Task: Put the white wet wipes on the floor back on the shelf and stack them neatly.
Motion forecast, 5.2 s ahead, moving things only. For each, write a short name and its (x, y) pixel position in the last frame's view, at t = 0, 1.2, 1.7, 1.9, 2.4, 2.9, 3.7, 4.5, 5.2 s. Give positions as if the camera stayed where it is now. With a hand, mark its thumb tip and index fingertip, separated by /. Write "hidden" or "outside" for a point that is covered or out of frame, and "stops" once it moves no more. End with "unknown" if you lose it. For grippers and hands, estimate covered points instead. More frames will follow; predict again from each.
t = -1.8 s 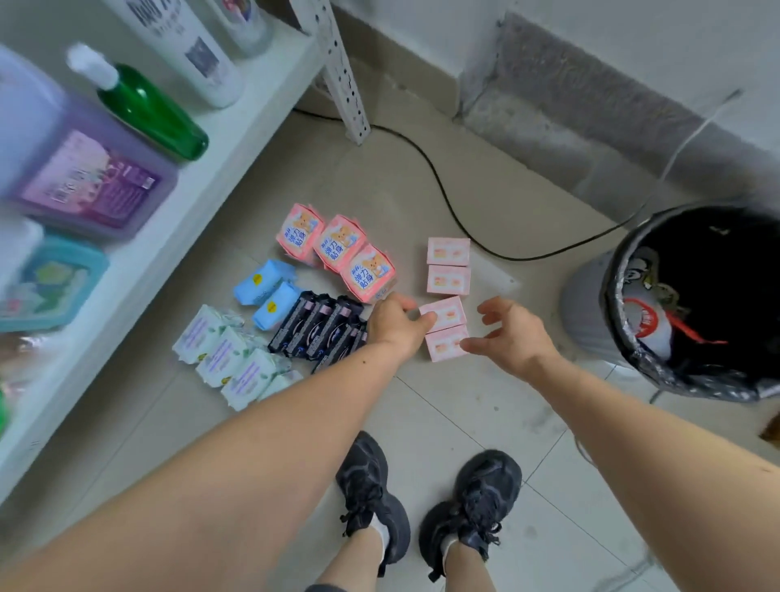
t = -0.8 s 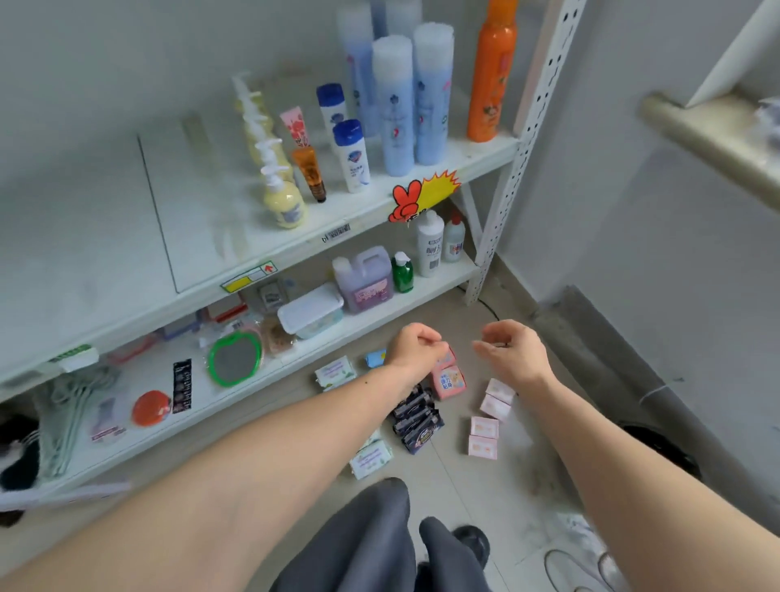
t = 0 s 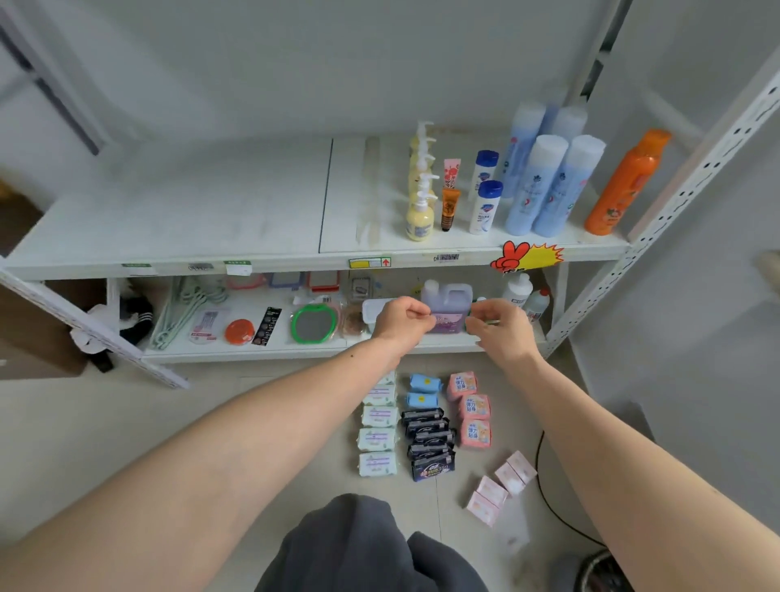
white wet wipes pack: (378, 464) (378, 464) (378, 464) (378, 464) (378, 464) (377, 463) (338, 471) (324, 467) (195, 401)
white wet wipes pack: (377, 439) (377, 439) (377, 439) (377, 439) (377, 439) (378, 441) (349, 446) (332, 439) (219, 365)
left hand: (434, 318)/(430, 313) (269, 361)/(266, 357) (314, 409)/(313, 408) (332, 428)/(331, 427) (363, 451)/(357, 449) (365, 452)/(365, 452) (334, 486)/(322, 455) (317, 475)/(314, 456) (185, 419)/(184, 381)
right hand: (470, 319)/(470, 309) (304, 358)/(308, 349) (352, 396)/(354, 392) (363, 417)/(365, 413) (376, 443)/(381, 432) (379, 439)/(382, 431) (357, 456)/(353, 434) (338, 444)/(337, 428) (226, 372)/(225, 351)

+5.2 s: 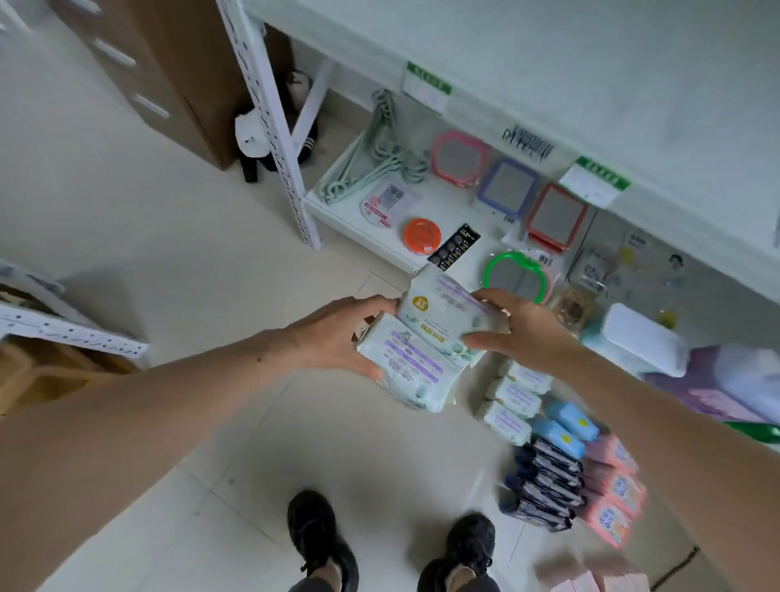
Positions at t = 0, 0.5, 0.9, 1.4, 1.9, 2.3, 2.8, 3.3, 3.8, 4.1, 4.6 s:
white wet wipes pack: (412, 361) (317, 212) outside outside outside outside outside outside outside outside outside
white wet wipes pack: (448, 311) (406, 60) outside outside outside outside outside outside outside outside outside
left hand: (383, 376)/(401, 313) (276, 241)/(305, 117) outside outside outside outside outside outside outside outside outside
right hand: (465, 338)/(470, 298) (463, 154)/(472, 61) outside outside outside outside outside outside outside outside outside

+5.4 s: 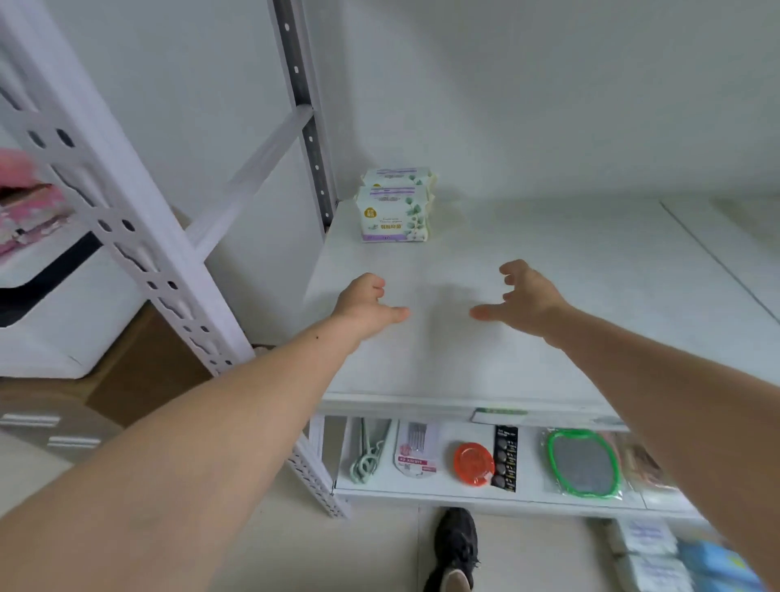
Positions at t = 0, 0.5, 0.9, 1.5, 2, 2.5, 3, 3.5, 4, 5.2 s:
white wet wipes pack: (654, 574) (654, 574) (654, 574) (654, 574) (654, 574) (656, 574) (653, 576) outside outside outside
left hand: (411, 312)/(383, 284) (696, 464)/(676, 421) outside outside outside (647, 591)/(643, 570) outside/(641, 562) outside/(643, 574) outside/(719, 587) outside/(756, 384)
right hand: (469, 312)/(501, 270) (756, 464)/(761, 428) outside outside outside outside outside outside outside outside

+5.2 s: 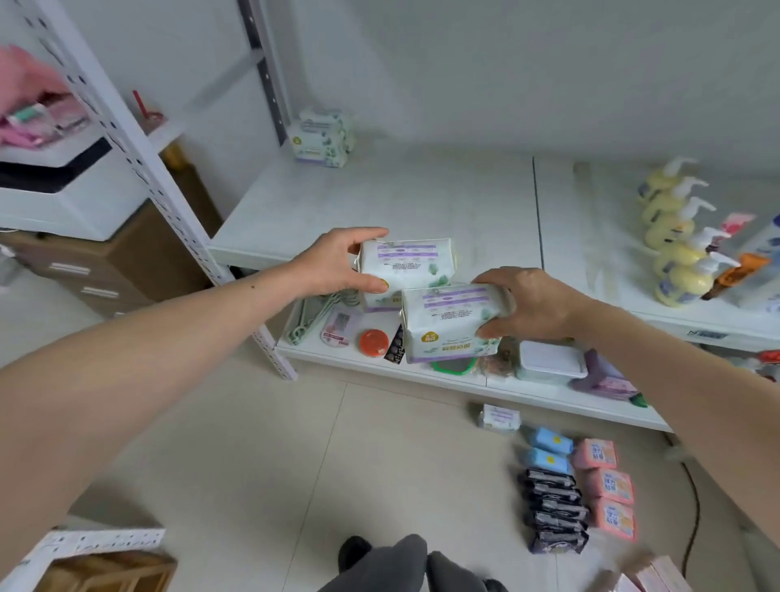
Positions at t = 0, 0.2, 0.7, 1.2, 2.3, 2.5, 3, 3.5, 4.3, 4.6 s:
white wet wipes pack: (453, 321) (412, 293) (361, 234) (339, 224) (310, 200) (304, 191) (310, 184) stops
white wet wipes pack: (407, 266) (372, 245) (330, 203) (319, 203) (314, 173) (311, 163) (318, 157) stops
left hand: (385, 290)/(386, 233) (346, 265)/(348, 216) (303, 215)/(305, 179) (290, 205)/(295, 178) (286, 211)/(289, 174) (285, 181)/(283, 157) (288, 150)/(291, 152) (292, 148)/(294, 157) (292, 199)/(287, 203) (346, 243)/(347, 243)
right hand: (479, 334)/(472, 286) (436, 305)/(429, 262) (374, 235)/(370, 207) (346, 223)/(347, 198) (295, 211)/(312, 182) (289, 202)/(308, 176) (290, 193)/(321, 171) (298, 195)/(326, 173) (325, 226)/(358, 217) (389, 256)/(410, 252)

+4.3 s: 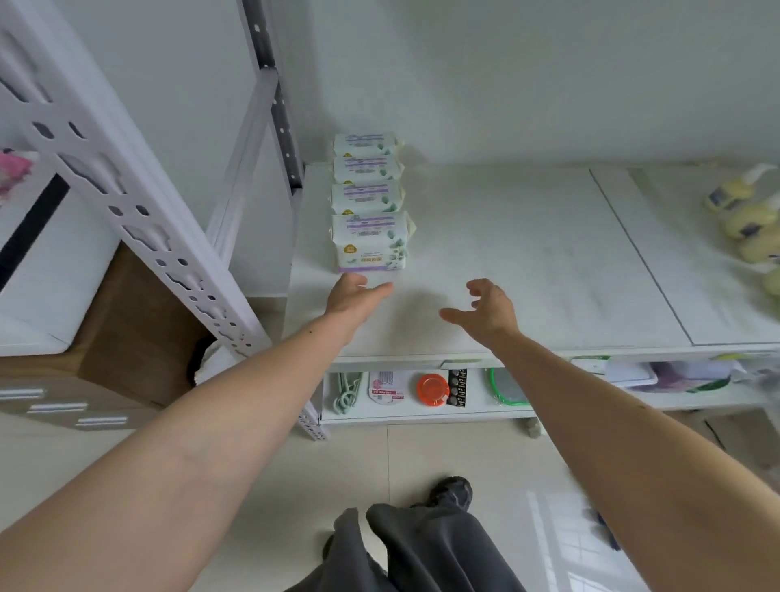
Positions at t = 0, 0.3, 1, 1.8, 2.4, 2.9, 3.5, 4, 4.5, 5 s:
white wet wipes pack: (554, 427) (554, 427) (554, 427) (554, 427) (553, 426) (561, 432) (640, 444) (728, 419) (758, 395) (562, 330)
left hand: (393, 282)/(368, 280) (502, 340)/(487, 332) (680, 497)/(659, 484) (587, 464)/(572, 458) (546, 423)/(524, 415) (555, 429)/(550, 427) (632, 443)/(622, 436) (722, 418)/(681, 401) (741, 387)/(687, 366) (545, 319)/(494, 334)
right hand: (440, 310)/(468, 286) (548, 343)/(561, 329) (747, 495)/(744, 486) (619, 462)/(624, 467) (564, 428)/(570, 427) (573, 432)/(576, 436) (663, 445)/(658, 452) (766, 418)/(766, 435) outside (601, 316)/(605, 335)

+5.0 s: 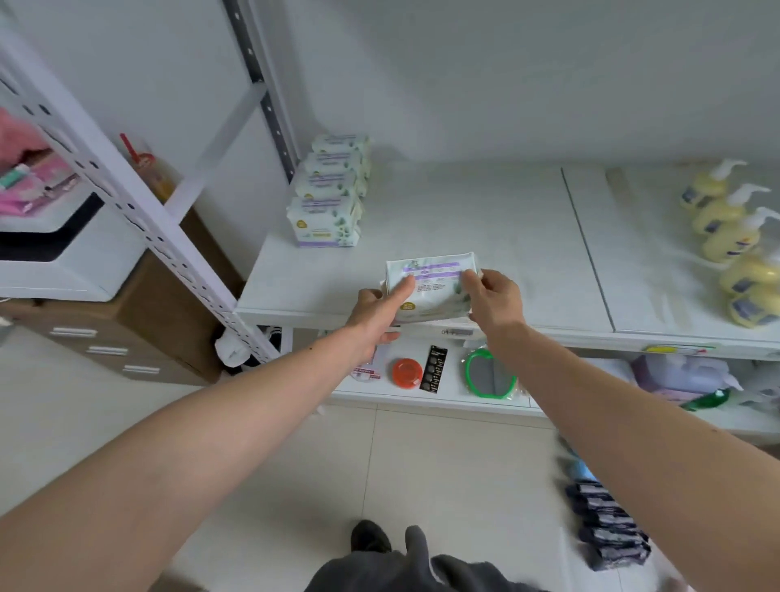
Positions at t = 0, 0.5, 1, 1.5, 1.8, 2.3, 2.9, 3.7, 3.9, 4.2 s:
white wet wipes pack: (431, 287) (339, 262) (319, 249) stops
left hand: (413, 275)/(391, 294) (316, 252)/(312, 268) (300, 237)/(294, 252) (299, 229)/(291, 245) (303, 231)/(292, 243) (302, 236)/(293, 219) (298, 231)/(277, 219) (468, 322)/(470, 303) (540, 390)/(539, 373) (613, 440)/(609, 422)
right hand: (466, 276)/(466, 293) (358, 255)/(359, 261) (335, 245)/(340, 250) (332, 243)/(337, 247) (336, 241)/(343, 243) (331, 240)/(340, 229) (339, 235)/(366, 239) (530, 353)/(523, 358) (611, 425)/(603, 422) (708, 477)/(695, 473)

